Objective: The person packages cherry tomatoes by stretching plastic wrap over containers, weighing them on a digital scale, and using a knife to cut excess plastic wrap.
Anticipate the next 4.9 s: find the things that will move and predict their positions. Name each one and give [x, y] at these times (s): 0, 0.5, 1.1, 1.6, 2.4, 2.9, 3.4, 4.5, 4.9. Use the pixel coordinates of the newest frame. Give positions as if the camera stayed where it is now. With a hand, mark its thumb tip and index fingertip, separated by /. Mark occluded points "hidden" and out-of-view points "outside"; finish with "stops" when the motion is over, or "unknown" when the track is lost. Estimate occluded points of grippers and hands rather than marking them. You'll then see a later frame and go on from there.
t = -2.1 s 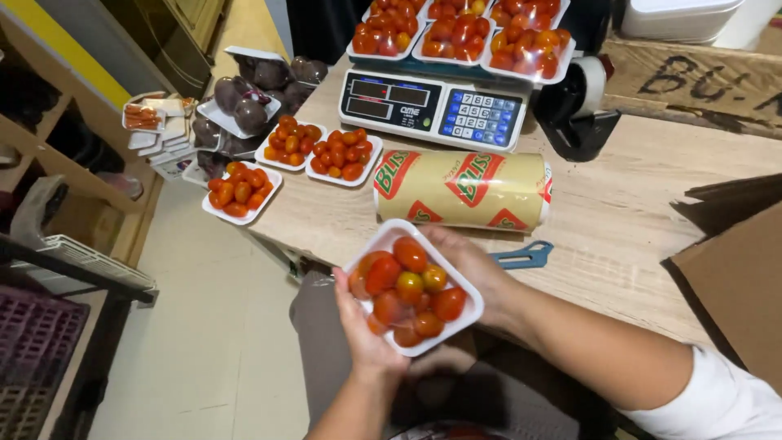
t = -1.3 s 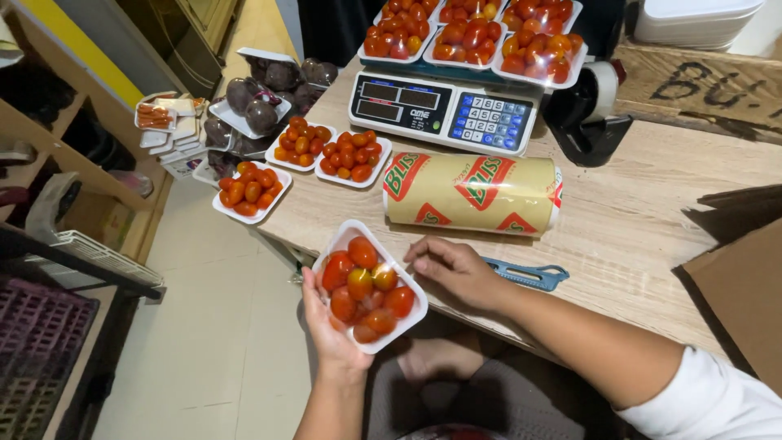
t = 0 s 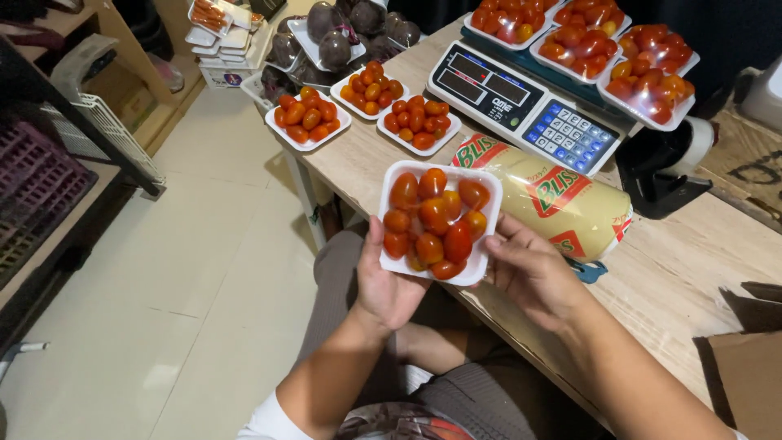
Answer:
plastic-wrapped white tray of cherry tomatoes: [437, 222] [405, 223] [421, 239] [428, 243] [432, 254] [445, 256] [444, 250] [456, 263] [451, 273]
left hand: [367, 214]/[425, 191] [331, 214]/[390, 187] [350, 217]/[410, 201] [370, 229]/[429, 200] [364, 233]/[426, 213] [381, 226]/[433, 230] [377, 221]/[423, 231] [402, 237]/[452, 243] [401, 265]/[448, 243]
right hand: [488, 237]/[467, 220] [467, 256]/[469, 211] [504, 226]/[501, 211] [490, 238]/[496, 237] [519, 230]/[509, 216] [543, 219]/[534, 220] [572, 206]/[549, 205] [527, 209]/[522, 217] [521, 200]/[526, 218]

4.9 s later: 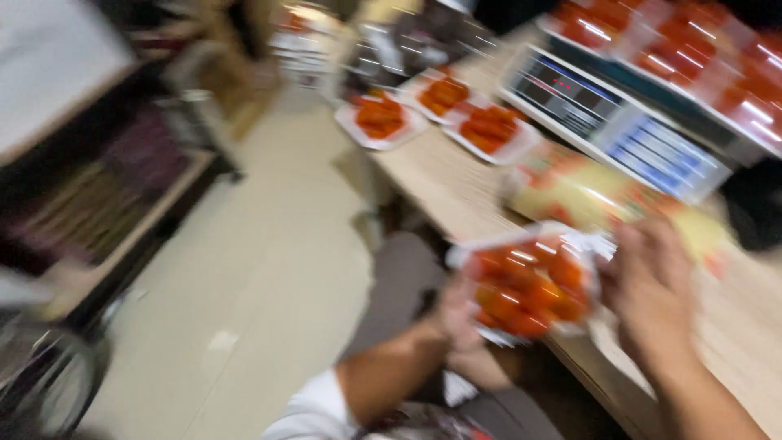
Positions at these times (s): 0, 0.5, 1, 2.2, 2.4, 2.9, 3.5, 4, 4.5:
plastic-wrapped white tray of cherry tomatoes: [527, 285] [550, 274] [571, 265] [544, 297] [545, 295] [540, 295] [543, 295] [527, 261] [516, 237]

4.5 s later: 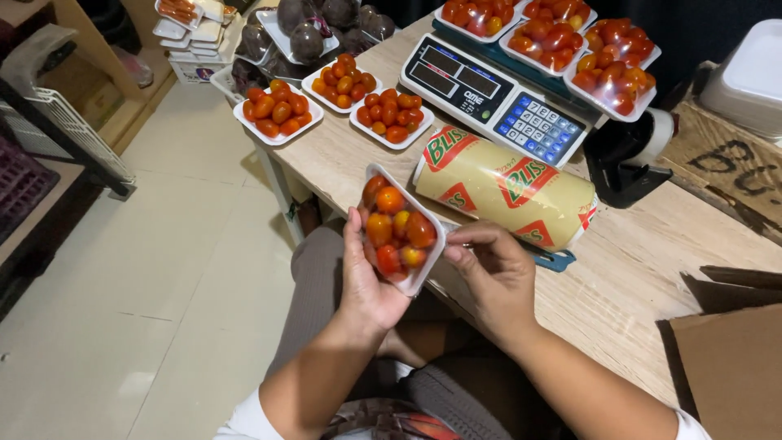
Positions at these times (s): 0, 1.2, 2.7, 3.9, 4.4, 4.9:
plastic-wrapped white tray of cherry tomatoes: [402, 231] [436, 244] [522, 180] outside [599, 9] [603, 7]
left hand: [355, 198]/[391, 205] [384, 217]/[410, 207] [377, 196]/[395, 166] unknown
right hand: [448, 252]/[453, 239] [481, 208]/[459, 192] [571, 163]/[549, 163] outside outside unknown

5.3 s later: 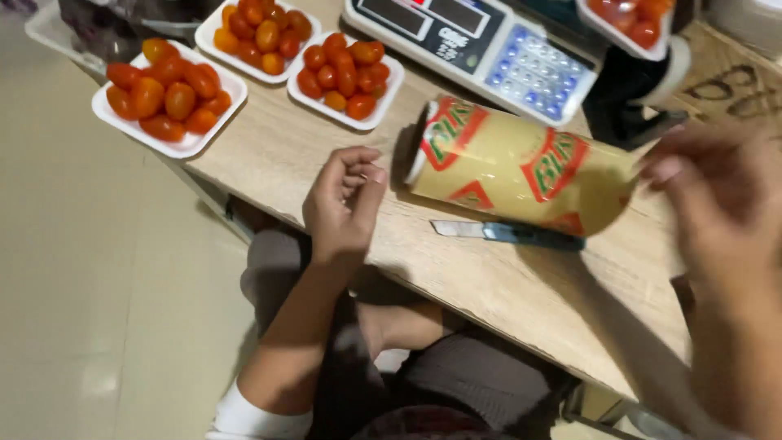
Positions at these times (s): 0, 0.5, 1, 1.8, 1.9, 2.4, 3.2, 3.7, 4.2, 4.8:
yellow Bliss plastic wrap roll: [520, 167] [542, 177] [443, 364] [313, 438] [314, 438] [341, 424] [338, 427] [336, 431] [335, 431] [337, 424]
blue utility knife: [510, 233] [551, 231] [541, 223] stops
left hand: [377, 171]/[374, 157] [476, 145]/[471, 148] [299, 331]/[319, 301] outside/[203, 425] outside/[239, 395] outside/[312, 389] outside/[311, 396] outside/[312, 394] outside/[311, 395] outside/[312, 388]
right hand: [643, 165]/[655, 141] [495, 284]/[482, 251] [543, 333]/[512, 284] [374, 414]/[366, 383] [375, 409]/[369, 385] [385, 386]/[379, 377] [385, 409]/[382, 386] [376, 413]/[375, 393] [376, 401]/[375, 394] [383, 388]/[386, 381]

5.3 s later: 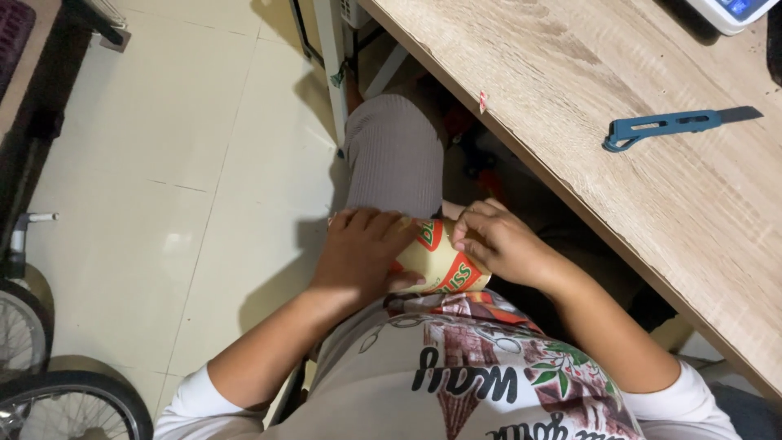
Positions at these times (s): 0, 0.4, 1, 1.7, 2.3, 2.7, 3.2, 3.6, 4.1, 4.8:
yellow Bliss plastic wrap roll: [413, 254] [413, 255] [400, 253] [400, 255] [389, 250] [380, 248] [385, 242] [392, 247] [407, 243] [407, 247]
unwrapped white tray of cherry tomatoes: outside outside outside outside outside outside [426, 21] [521, 83] [557, 90] [557, 90]
left hand: [422, 278]/[417, 223] [423, 277]/[420, 225] [436, 248]/[427, 235] [438, 245]/[436, 247] [420, 250]/[416, 245] [412, 241]/[407, 240] [409, 246]/[408, 242] [432, 238]/[420, 240] [441, 235]/[435, 235] [437, 239]/[433, 237]
right hand: [458, 248]/[460, 239] [459, 242]/[461, 234] [454, 244]/[458, 243] [454, 230]/[460, 234] outside outside [481, 30]/[476, 3] [572, 81]/[559, 60] [615, 70]/[596, 55] [567, 54]/[565, 60]

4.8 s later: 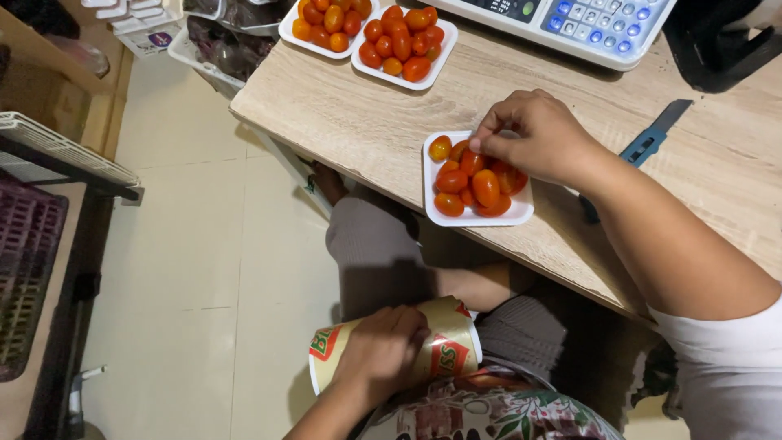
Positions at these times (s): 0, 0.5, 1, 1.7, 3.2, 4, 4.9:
unwrapped white tray of cherry tomatoes: [478, 178] [478, 178] [478, 178] [478, 178] [478, 178] [475, 175] [405, 210]
left hand: [422, 331]/[418, 330] [422, 332]/[418, 330] [422, 330]/[418, 330] [419, 328]/[417, 330] [414, 335]/[410, 334] [422, 334]/[407, 329] [417, 380]/[417, 360]
right hand: [477, 142]/[478, 146] [486, 135]/[486, 131] [479, 150]/[475, 146] [478, 153]/[473, 145] [491, 86]/[483, 99] [518, 133]/[508, 136] [432, 154]/[421, 153]

